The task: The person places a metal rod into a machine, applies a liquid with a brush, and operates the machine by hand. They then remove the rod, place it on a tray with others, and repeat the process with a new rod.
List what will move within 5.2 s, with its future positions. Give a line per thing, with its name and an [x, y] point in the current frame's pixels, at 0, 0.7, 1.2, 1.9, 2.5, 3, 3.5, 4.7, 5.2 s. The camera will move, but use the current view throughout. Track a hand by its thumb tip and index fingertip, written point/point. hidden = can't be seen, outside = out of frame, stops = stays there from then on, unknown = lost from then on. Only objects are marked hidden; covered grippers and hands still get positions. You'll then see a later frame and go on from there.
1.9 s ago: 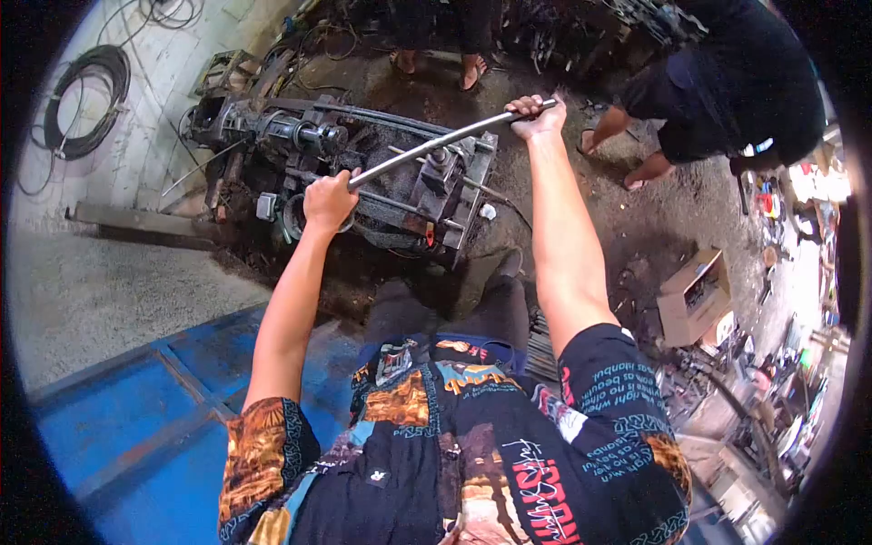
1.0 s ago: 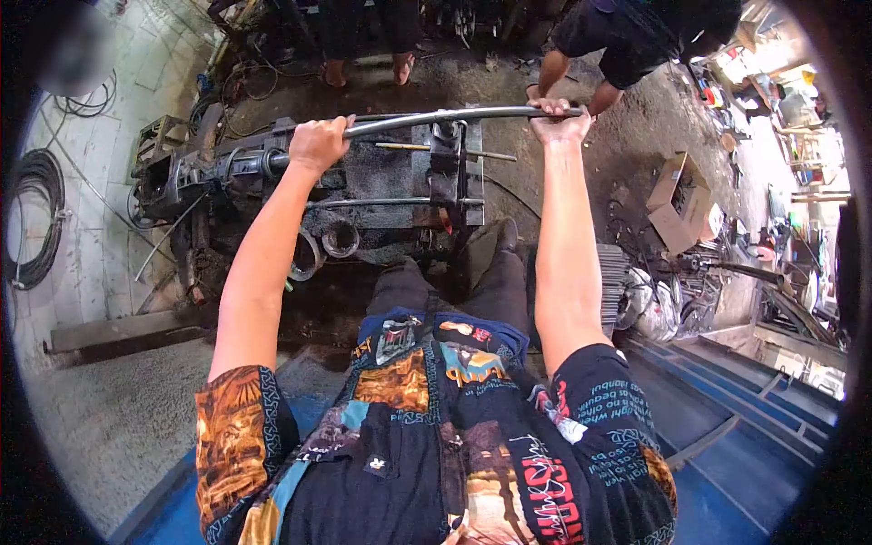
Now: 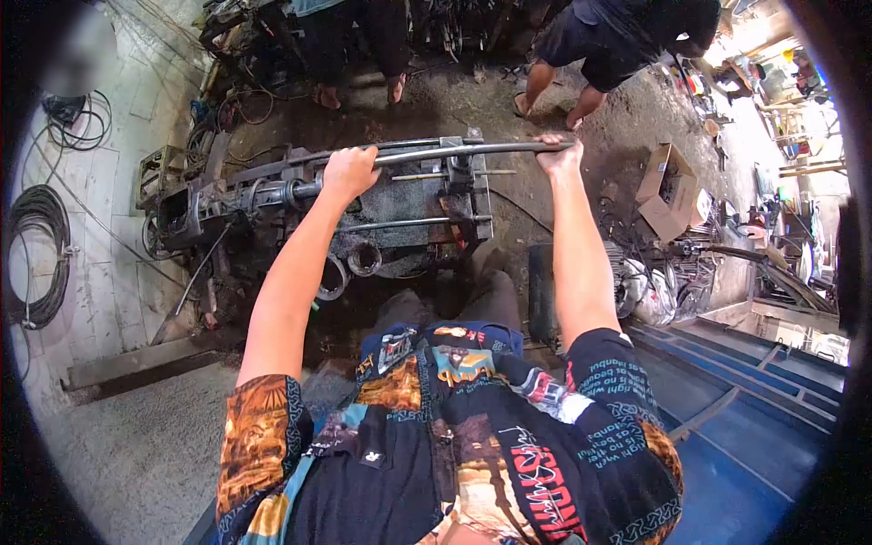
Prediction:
small wooden-handled brush: hidden hidden [443, 209] [389, 187] [389, 191] [381, 191] [411, 251] hidden hidden
left hand: [373, 171]/[369, 160] [359, 245]/[339, 226] [325, 252]/[315, 230] [297, 255]/[289, 233] [296, 257]/[289, 235] [292, 259]/[284, 239] [295, 261]/[286, 239] [294, 246]/[278, 221] [185, 240]/[168, 217]
right hand: [577, 138]/[562, 139] [482, 253]/[480, 259] [445, 234]/[460, 235] [386, 213]/[401, 196] [386, 221]/[400, 201] [377, 219]/[390, 209] [422, 261]/[424, 272] [340, 234]/[343, 219] [256, 235]/[264, 223]

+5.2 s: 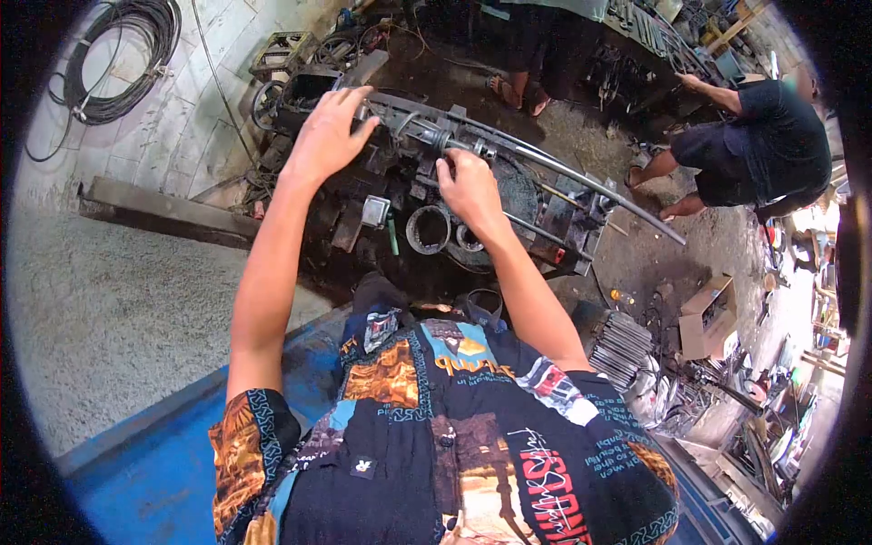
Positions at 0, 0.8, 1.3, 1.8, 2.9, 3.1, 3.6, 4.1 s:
thin metal lever bar: [328, 159] [330, 163] [295, 139] [280, 131] [289, 118] [281, 116] [272, 111] [270, 109]
left hand: [375, 119]/[369, 86] [258, 121]/[259, 116] [295, 165]/[297, 148] [240, 102]/[236, 91] [265, 96]/[258, 99] [267, 96]/[258, 99] [266, 96]/[258, 98] [276, 91]/[269, 94]
right hand: [443, 160]/[449, 155] [336, 148]/[332, 152] [302, 130]/[300, 139] [280, 126]/[294, 126] [295, 110]/[305, 112] [289, 110]/[290, 110] stops

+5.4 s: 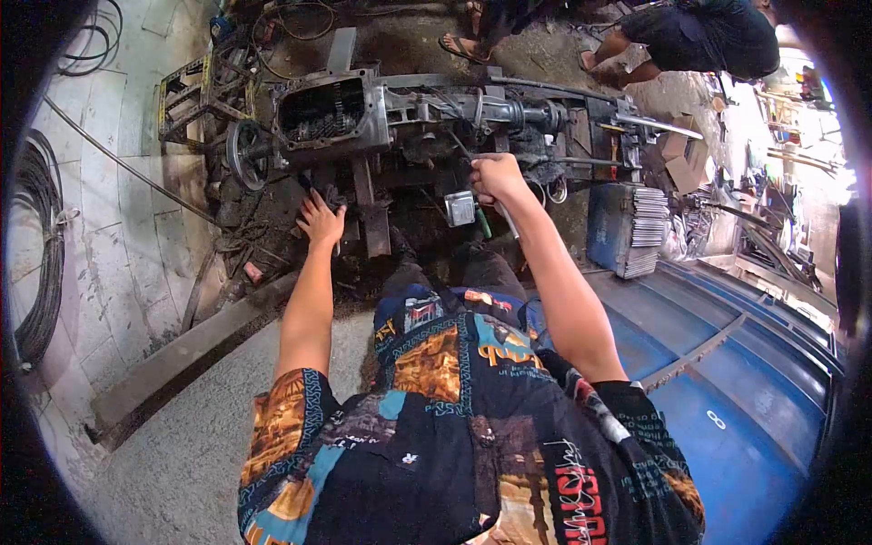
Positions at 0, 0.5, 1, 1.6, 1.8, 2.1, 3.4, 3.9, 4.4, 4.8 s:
long thick steel rod: [647, 123] [647, 123] [647, 123] [652, 122] [645, 117] [650, 119] [630, 121] [619, 121] [603, 116] [592, 112]
thin metal lever bar: [486, 184] [474, 190] [449, 187] stops
sliding metal clamp carriage: [613, 136] [613, 136] [613, 136] [613, 136] [613, 136] [613, 136] [628, 134] [621, 130] [607, 128] [598, 126]
left hand: [342, 208]/[310, 190] [342, 207]/[313, 188] [378, 214]/[353, 198] [494, 236]/[478, 227] [499, 239]/[481, 234] [486, 224]/[484, 225] [531, 79]/[516, 75] [532, 81]/[520, 71] [523, 79]/[507, 72] [517, 79]/[503, 72]
right hand: [474, 163]/[465, 161] [464, 160]/[460, 165] [540, 148]/[527, 152] [653, 110]/[650, 104] [649, 113]/[646, 113] [648, 113]/[646, 116] [657, 117]/[651, 112] [637, 110]/[627, 107] [619, 107]/[612, 108] [607, 106]/[604, 109]

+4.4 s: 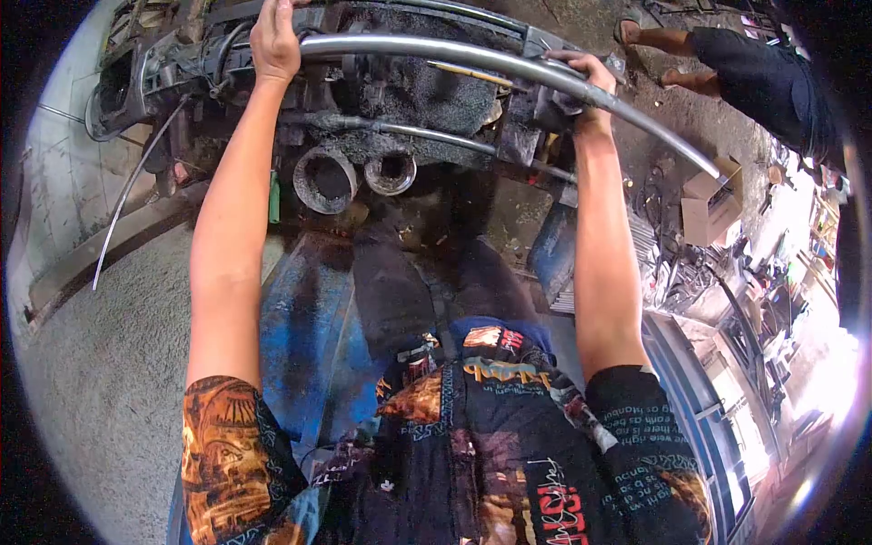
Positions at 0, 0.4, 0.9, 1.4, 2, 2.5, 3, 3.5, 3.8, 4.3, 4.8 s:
long thick steel rod: [525, 68] [497, 56] [482, 53] [464, 61] [459, 60] [458, 58] [502, 53] stops
small wooden-handled brush: hidden hidden hidden hidden hidden hidden hidden [551, 138] [551, 150] [457, 199] [383, 86]
sliding metal clamp carriage: [545, 98] [526, 88] [512, 87] [510, 92] [506, 91] [500, 85] stops
left hand: outside outside outside outside outside outside [275, 46]/[245, 29] [284, 210]/[267, 195] [276, 208]/[263, 193] [278, 210]/[267, 187] [281, 222]/[276, 200]
right hand: [571, 62]/[556, 59] [542, 54]/[534, 57] [534, 50]/[520, 47] [518, 47]/[522, 52] [511, 46]/[517, 44] [509, 39]/[507, 39] [561, 95]/[560, 96] [530, 167]/[544, 178] [525, 168]/[538, 177] [463, 229]/[454, 231] [376, 130]/[397, 112]

